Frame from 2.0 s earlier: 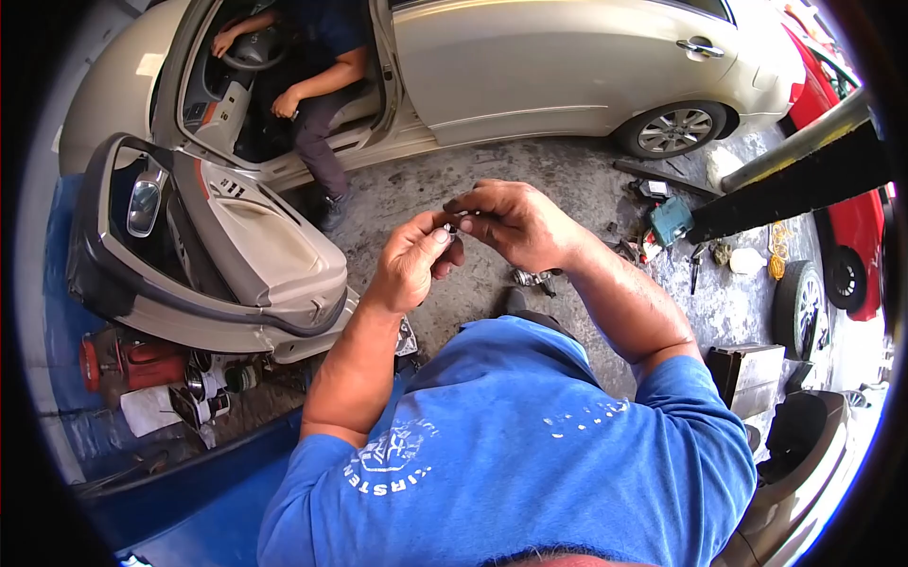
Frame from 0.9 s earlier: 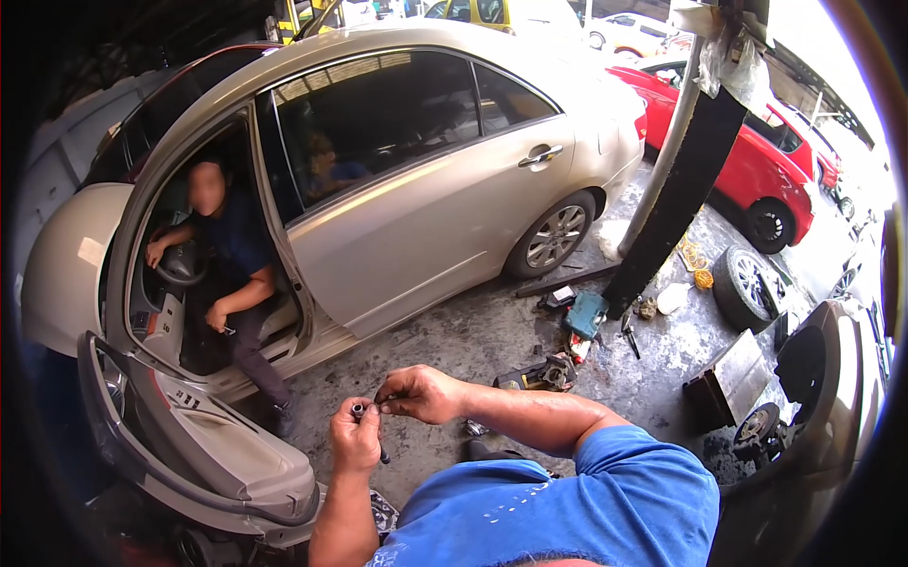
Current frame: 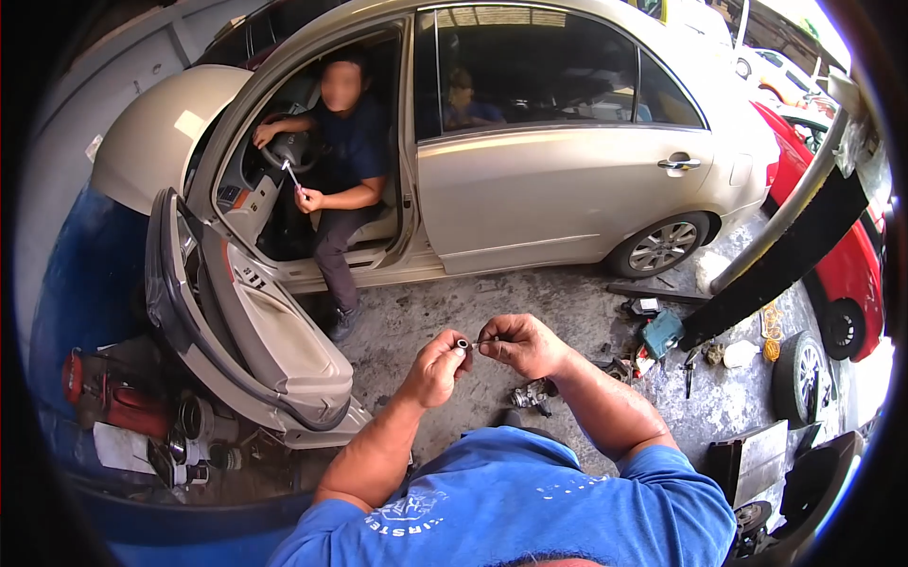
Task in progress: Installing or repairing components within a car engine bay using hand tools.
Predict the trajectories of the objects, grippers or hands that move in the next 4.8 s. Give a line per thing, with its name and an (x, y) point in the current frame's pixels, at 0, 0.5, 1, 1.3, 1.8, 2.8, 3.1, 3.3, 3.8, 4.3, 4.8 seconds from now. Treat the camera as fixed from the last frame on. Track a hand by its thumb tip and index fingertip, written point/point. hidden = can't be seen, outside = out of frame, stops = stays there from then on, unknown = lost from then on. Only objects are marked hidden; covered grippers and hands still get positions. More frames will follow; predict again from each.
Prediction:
metal socket on extension bar: (460, 350) (465, 349) (474, 354) (477, 350) (480, 354) (478, 354) (473, 353) (463, 353) stops
small metal bolt: (482, 342) (481, 339) (486, 343) (500, 336) (507, 341) (490, 350) (497, 343) (499, 339) (484, 340) stops
left hand: (463, 348)/(470, 349) (467, 353)/(478, 337) (474, 351)/(483, 348) (475, 348)/(483, 346) (478, 353)/(488, 350) (478, 356)/(484, 347) (476, 353)/(482, 348) (479, 354)/(481, 352) (478, 348)/(479, 346) stops
right hand: (483, 348)/(482, 350) (482, 346)/(482, 347) (488, 352)/(484, 349) (508, 340)/(493, 337) (509, 340)/(506, 338) (496, 358)/(493, 356) (501, 349)/(500, 347) (502, 349)/(504, 342) (497, 359)/(491, 345) stops

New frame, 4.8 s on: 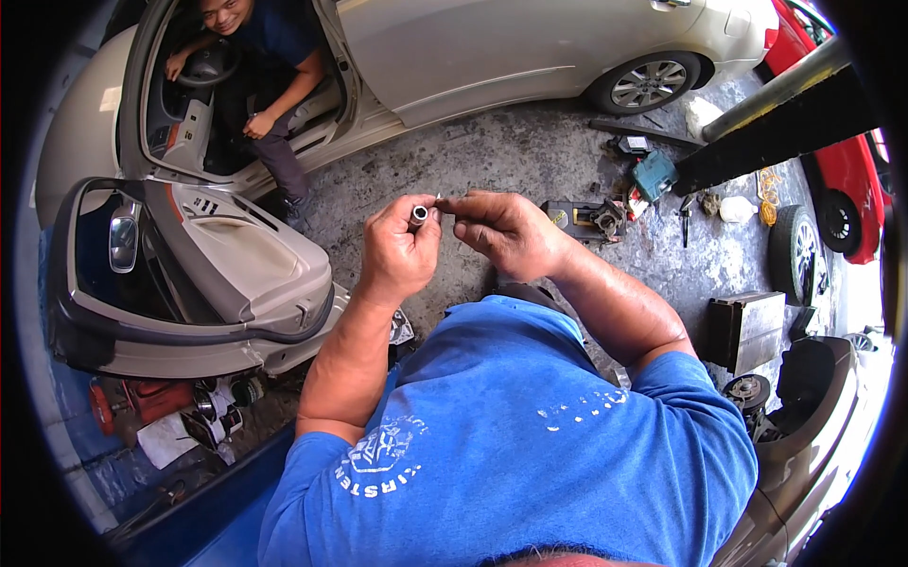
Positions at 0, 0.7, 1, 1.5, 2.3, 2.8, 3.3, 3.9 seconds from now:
metal socket on extension bar: (417, 218) (421, 218) (432, 217) (438, 217) (436, 219) (439, 220) (441, 224) (451, 221)
left hand: (435, 211)/(432, 203) (440, 212)/(438, 209) (437, 222)/(448, 217) (445, 221)/(445, 185) (443, 226)/(446, 187) (441, 227)/(455, 197) (443, 232)/(458, 202) (457, 225)/(459, 189)
right hand: (460, 228)/(440, 207) (460, 219)/(455, 205) (464, 211)/(459, 201) (468, 217)/(468, 205) (478, 245)/(453, 221) (474, 217)/(460, 200) (460, 222)/(454, 215) (472, 219)/(470, 210)

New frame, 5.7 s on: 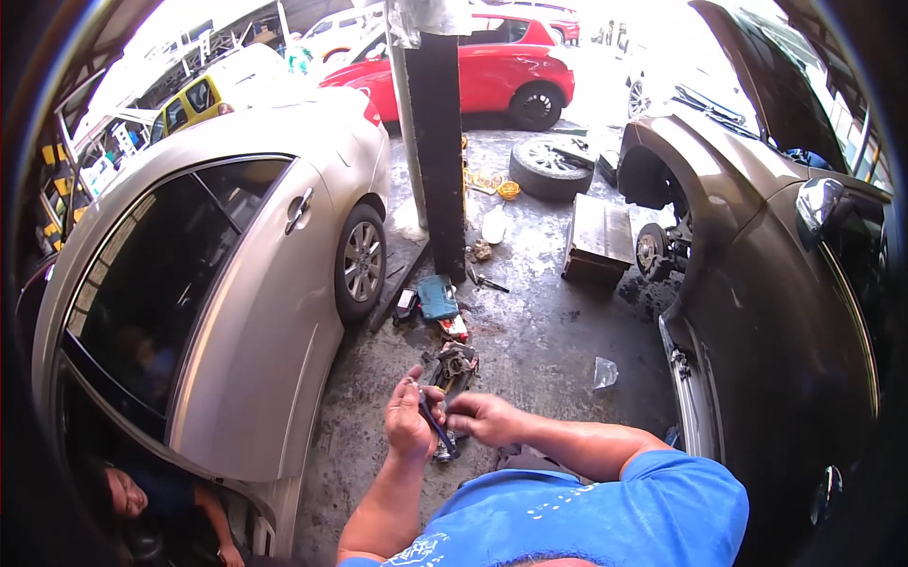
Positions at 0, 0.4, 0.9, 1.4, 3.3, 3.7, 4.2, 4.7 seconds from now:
metal socket on extension bar: (434, 422) (454, 418) (467, 415) (483, 400) hidden hidden hidden hidden
left hand: (407, 384)/(416, 371) (455, 398)/(464, 400) (474, 396)/(485, 398) (488, 392)/(496, 399) (587, 149)/(590, 156) (592, 131)/(593, 139) (624, 109)/(623, 116) (638, 75)/(638, 84)
right hand: (449, 417)/(447, 412) (468, 397)/(458, 384) (487, 395)/(479, 388) (496, 390)/(493, 384) (592, 143)/(592, 142) (595, 128)/(596, 128) (626, 109)/(626, 108) (641, 86)/(641, 86)

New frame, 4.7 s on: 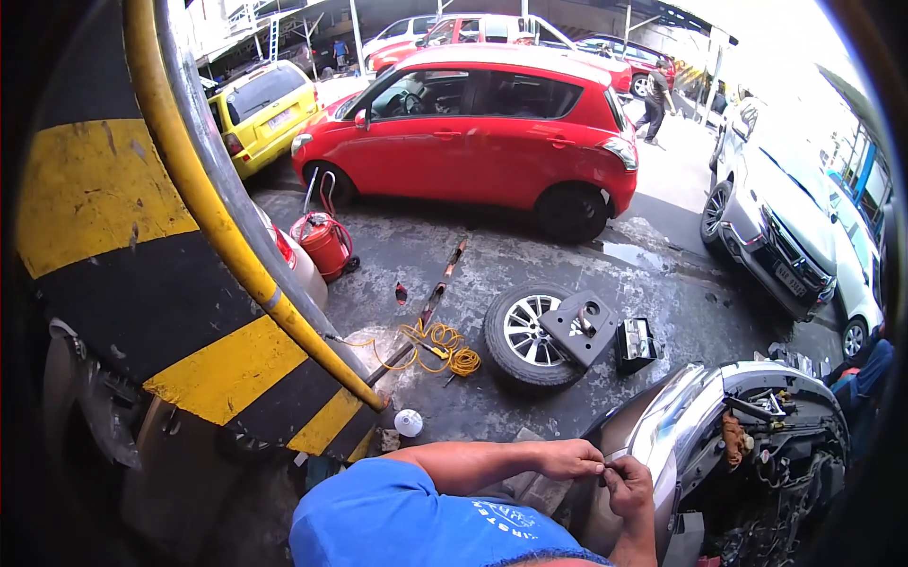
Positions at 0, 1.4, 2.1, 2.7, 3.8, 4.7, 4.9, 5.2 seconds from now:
metal socket on extension bar: hidden hidden (696, 394) (678, 442) (724, 425) (724, 434) (725, 432) (717, 444)
left hand: (605, 467)/(594, 476) (681, 427)/(668, 435) (717, 387)/(712, 408) (710, 442)/(705, 458) (720, 444)/(726, 440) (727, 451)/(732, 446) (727, 451)/(732, 445) (729, 459)/(731, 451)
right hand: (607, 471)/(608, 470) (684, 434)/(689, 434) (733, 425)/(733, 418) (707, 451)/(715, 443) (732, 450)/(730, 450) (729, 457)/(729, 457) stops

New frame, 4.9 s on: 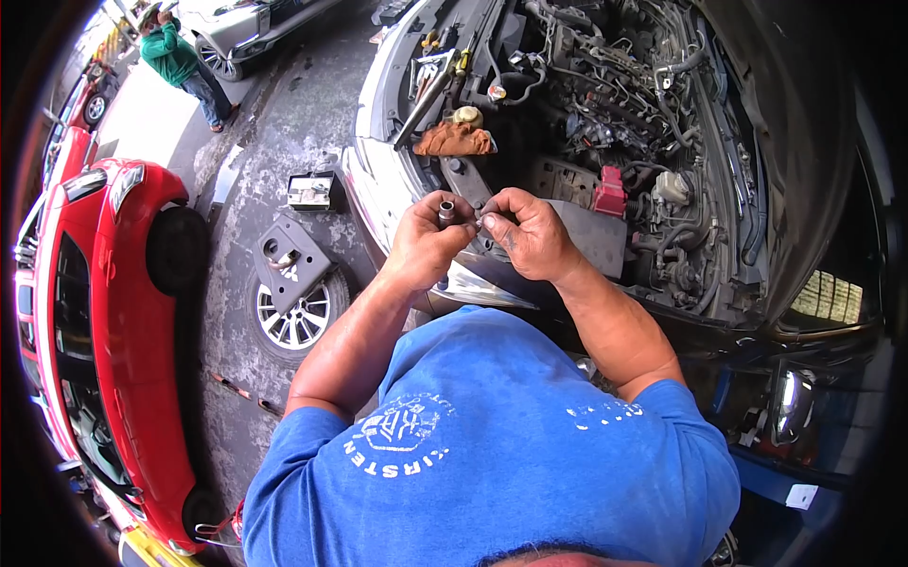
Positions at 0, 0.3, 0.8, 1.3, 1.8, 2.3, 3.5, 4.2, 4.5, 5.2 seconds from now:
metal socket on extension bar: (445, 227) (459, 253) (454, 216) (454, 227) (458, 214) (467, 214) (491, 229) (492, 233) (487, 216) (498, 231)
small metal bolt: (478, 218) (492, 231) (485, 212) (490, 212) (496, 205) (507, 212) (498, 218) (502, 222) (492, 211) (503, 225)
left hand: (476, 229)/(469, 215) (491, 235)/(480, 225) (483, 221)/(478, 212) (486, 214)/(478, 199) (488, 214)/(480, 200) (490, 219)/(485, 210) (495, 224)/(501, 206) (496, 225)/(506, 222) (484, 213)/(499, 213) (492, 232)/(501, 228)
right hand: (485, 225)/(487, 221) (497, 230)/(496, 233) (497, 221)/(500, 215) (505, 229)/(503, 214) (508, 217)/(508, 204) (514, 212)/(521, 207) (511, 222)/(512, 217) (521, 242)/(512, 226) (540, 216)/(514, 191) (519, 222)/(515, 221)

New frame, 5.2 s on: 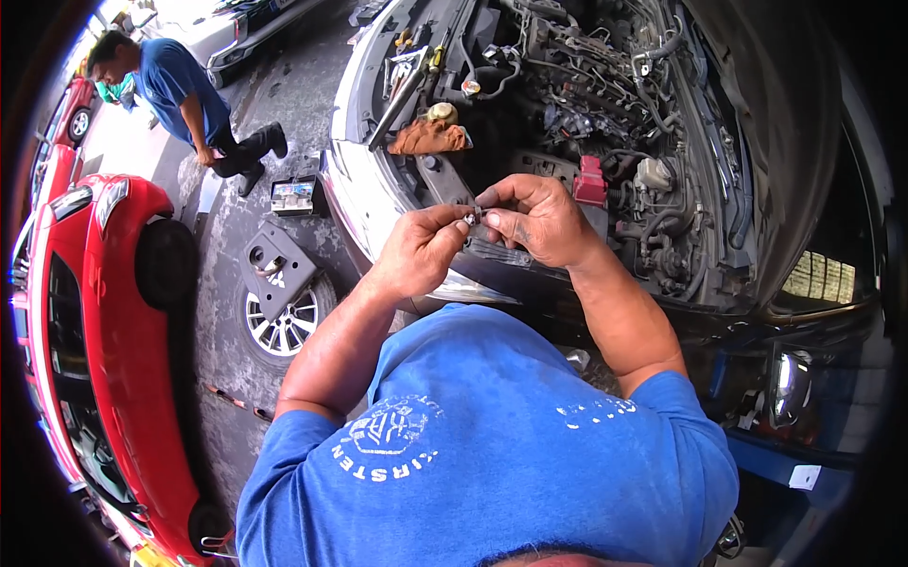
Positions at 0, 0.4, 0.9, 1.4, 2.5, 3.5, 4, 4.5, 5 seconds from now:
metal socket on extension bar: (468, 223) (472, 226) (472, 231) hidden (490, 217) (524, 177) (550, 159) (540, 170) (561, 167)
small metal bolt: (472, 217) (474, 222) (475, 227) hidden hidden hidden (540, 130) (551, 148) hidden
left hand: (462, 224)/(472, 220) (465, 228)/(474, 219) (469, 233)/(470, 231) (470, 224)/(476, 218) (451, 153)/(468, 170) (501, 134)/(509, 141) (532, 131)/(547, 141) (541, 170)/(545, 177) (568, 167)/(569, 173)
right hand: (487, 212)/(483, 212) (488, 220)/(484, 213) (489, 226)/(490, 221) (489, 220)/(480, 202) (506, 229)/(506, 257) (537, 186)/(532, 200) (556, 168)/(551, 170) (590, 132)/(590, 141) (588, 130)/(586, 134)

